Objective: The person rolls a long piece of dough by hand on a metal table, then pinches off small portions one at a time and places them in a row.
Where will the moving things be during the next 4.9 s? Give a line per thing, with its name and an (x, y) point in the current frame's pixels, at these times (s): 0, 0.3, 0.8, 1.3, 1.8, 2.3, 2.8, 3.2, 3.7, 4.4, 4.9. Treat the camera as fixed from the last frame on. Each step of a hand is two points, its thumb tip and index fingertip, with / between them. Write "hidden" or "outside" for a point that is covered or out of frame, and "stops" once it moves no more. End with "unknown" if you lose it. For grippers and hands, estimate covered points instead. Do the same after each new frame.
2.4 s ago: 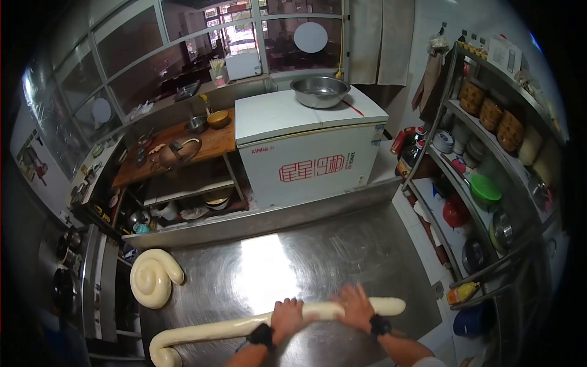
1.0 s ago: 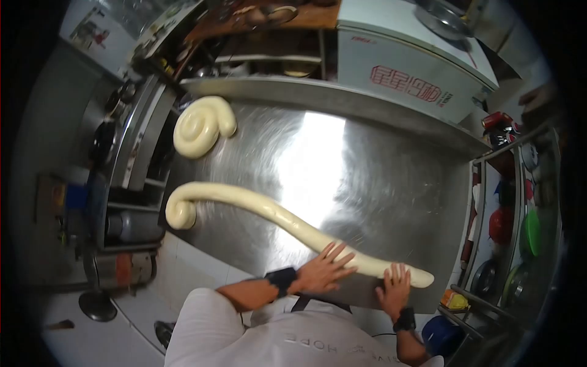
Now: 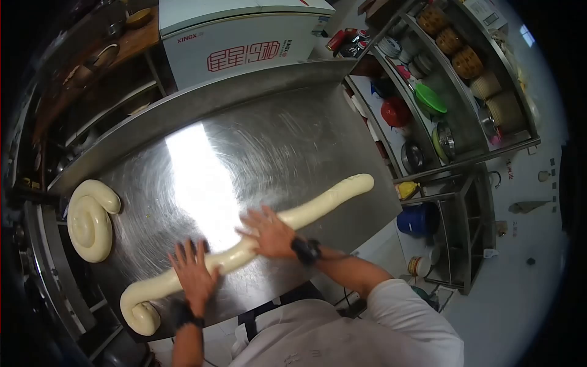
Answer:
long dough rope: (234, 257) (249, 257) (267, 231) (281, 222) (286, 215) (259, 232) (280, 221) (255, 192) (247, 209) (218, 238) (190, 243)
left hand: (218, 263)/(197, 242) (264, 285)/(247, 259) (307, 237)/(282, 213) (340, 216)/(322, 193) (361, 205)/(347, 180) (374, 209)/(360, 181) (315, 203)/(299, 184) (260, 170)/(247, 176) (291, 158)/(277, 167) (284, 219)/(259, 200) (194, 261)/(171, 241)
right hand: (249, 247)/(238, 227) (276, 263)/(266, 238) (325, 206)/(324, 182) (347, 191)/(342, 168) (360, 192)/(353, 170) (368, 196)/(360, 176) (356, 180)/(351, 156) (298, 153)/(294, 132) (326, 156)/(322, 135) (319, 209)/(313, 183) (227, 244)/(214, 221)

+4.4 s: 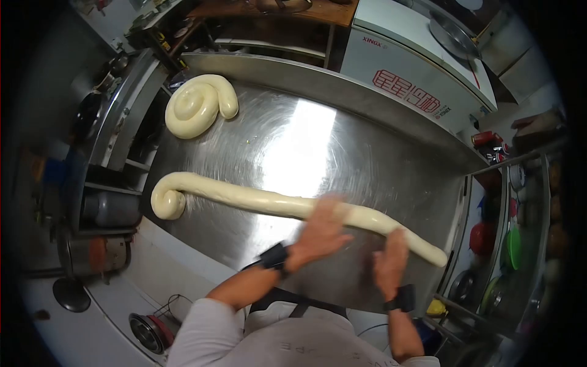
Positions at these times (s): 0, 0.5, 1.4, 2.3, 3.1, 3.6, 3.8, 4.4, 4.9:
long dough rope: (289, 206) (265, 190) (260, 188) (279, 195) (332, 205) (351, 215) (359, 229) (360, 231) (370, 233)
left hand: (349, 238)/(346, 208) (254, 204)/(251, 175) (202, 192)/(210, 182) (250, 210)/(254, 181) (384, 213)/(380, 192) (408, 232)/(404, 210) (393, 278)/(398, 249) (420, 271)/(428, 254) (424, 271)/(435, 252)
right hand: (377, 255)/(391, 232) (290, 216)/(298, 192) (317, 219)/(323, 203) (301, 220)/(315, 201) (423, 211)/(436, 197) (431, 227)/(444, 211) (417, 276)/(428, 259) (433, 257)/(426, 256) (427, 257)/(421, 253)

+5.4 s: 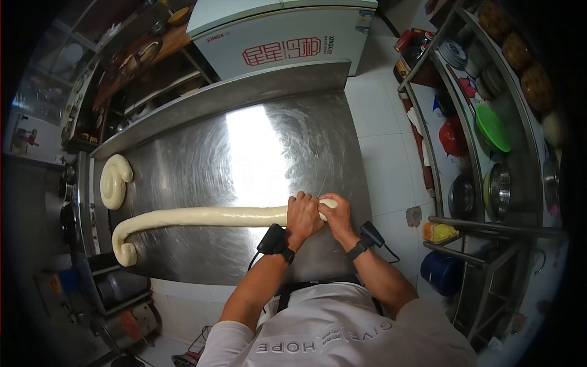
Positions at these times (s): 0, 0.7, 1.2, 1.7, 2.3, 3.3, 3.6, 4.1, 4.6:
long dough rope: (211, 217) (203, 216) (201, 213) (202, 215) (199, 216) (197, 216) (189, 216) stops
small dough ball: hidden (328, 249) (326, 95) (331, 98) stops
small dough ball: hidden hidden hidden hidden hidden (316, 220) (314, 156) (308, 99) (311, 100)
left hand: (319, 213)/(316, 206) (325, 207)/(318, 200) (320, 224)/(312, 197) (307, 224)/(308, 200) (308, 224)/(298, 193) (307, 221)/(299, 218) (304, 225)/(299, 216) (297, 233)/(295, 207) (286, 234)/(289, 209)
right hand: (317, 205)/(318, 200) (325, 246)/(321, 245) (320, 98)/(331, 89) (325, 191)/(327, 187) (296, 206)/(294, 207) (310, 221)/(307, 218) (306, 166)/(306, 151) (300, 107)/(314, 92) (283, 218)/(282, 213)

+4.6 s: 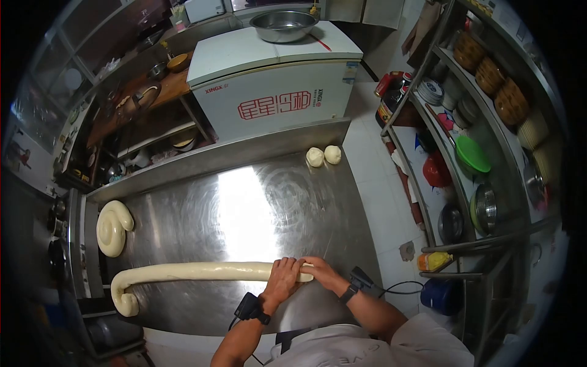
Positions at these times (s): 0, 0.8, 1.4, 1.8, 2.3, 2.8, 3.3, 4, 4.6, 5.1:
long dough rope: (200, 271) (200, 271) (190, 270) (186, 269) (183, 272) (183, 272) (179, 272) (178, 270) (176, 272) (169, 273)
small dough ball: hidden (306, 268) (309, 197) (294, 159) stops
small dough ball: hidden hidden hidden hidden hidden hidden (294, 283) (278, 160) stops
left hand: (302, 282)/(303, 259) (299, 273)/(294, 269) (301, 279)/(297, 268) (293, 284)/(290, 262) (284, 285)/(285, 263) (279, 284)/(277, 274) (285, 281)/(280, 278) (285, 288)/(284, 268) (267, 287)/(269, 270) (263, 288)/(257, 264)
right hand: (299, 268)/(296, 263) (297, 268)/(297, 263) (301, 206)/(307, 187) (290, 167)/(300, 154) (284, 268)/(281, 268) (278, 274)/(279, 270) (286, 280)/(286, 276) (270, 165)/(280, 156) (276, 274)/(275, 268) (263, 272)/(263, 271)

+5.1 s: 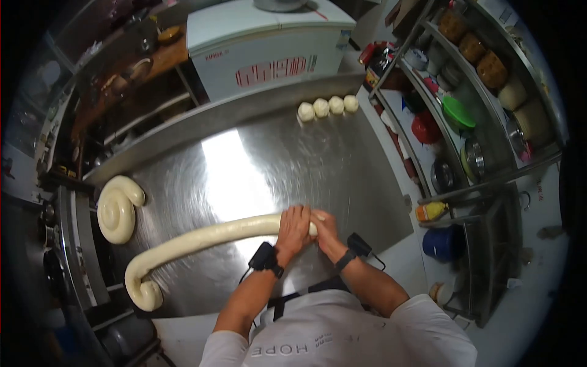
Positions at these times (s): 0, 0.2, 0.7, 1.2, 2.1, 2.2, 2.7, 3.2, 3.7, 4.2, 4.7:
long dough rope: (204, 238) (203, 238) (199, 238) (205, 232) (192, 241) (191, 243) (193, 241) (191, 240) (190, 235) (187, 242) (182, 245)
small dough ball: hidden hidden (324, 229) (292, 113) stops
small dough ball: hidden hidden hidden hidden hidden hidden (303, 225) (313, 245) (272, 117) stops
left hand: (313, 230)/(307, 203) (308, 230)/(307, 219) (314, 229)/(308, 226) (318, 226)/(314, 211) (304, 239)/(298, 213) (302, 241)/(294, 206) (296, 230)/(292, 225) (299, 223)/(290, 222) (298, 229)/(291, 207) (285, 237)/(281, 220) (283, 237)/(276, 218)
right hand: (309, 214)/(307, 214) (309, 219)/(309, 216) (319, 230)/(316, 226) (286, 118)/(293, 106) (296, 216)/(289, 219) (295, 216)/(290, 221) (295, 221)/(294, 218) (309, 244)/(302, 242) (264, 126)/(275, 114) (286, 222)/(282, 220) (279, 222)/(279, 221)

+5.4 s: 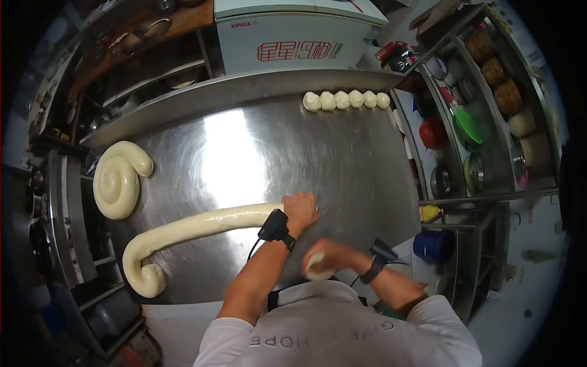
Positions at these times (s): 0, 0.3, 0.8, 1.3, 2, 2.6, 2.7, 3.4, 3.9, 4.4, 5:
long dough rope: (194, 226) (199, 223) (196, 225) (177, 234) (190, 231) (185, 228) (182, 229) (178, 232) (176, 233) (177, 232) (171, 230)
small dough ball: (317, 266) (306, 126) (295, 102) stops
small dough ball: hidden hidden hidden hidden (303, 230) (283, 112) (273, 99) (277, 104) stops
small dough ball: hidden hidden hidden hidden hidden hidden hidden hidden hidden (292, 240) (255, 103)
left hand: (312, 215)/(307, 209) (316, 226)/(317, 206) (302, 231)/(302, 205) (300, 240)/(299, 207) (298, 231)/(290, 225) (300, 236)/(300, 218) (298, 237)/(297, 217) (277, 239)/(282, 220) (280, 236)/(274, 223) (284, 227)/(278, 223) (278, 235)/(279, 213)
right hand: (313, 248)/(311, 248) (301, 131)/(306, 115) (304, 130)/(314, 117) (293, 215)/(286, 220) (297, 225)/(296, 221) (275, 117)/(285, 100) (267, 106)/(281, 95) (284, 226)/(281, 217) (278, 221)/(278, 219) (280, 244)/(281, 243) (247, 109)/(262, 102)

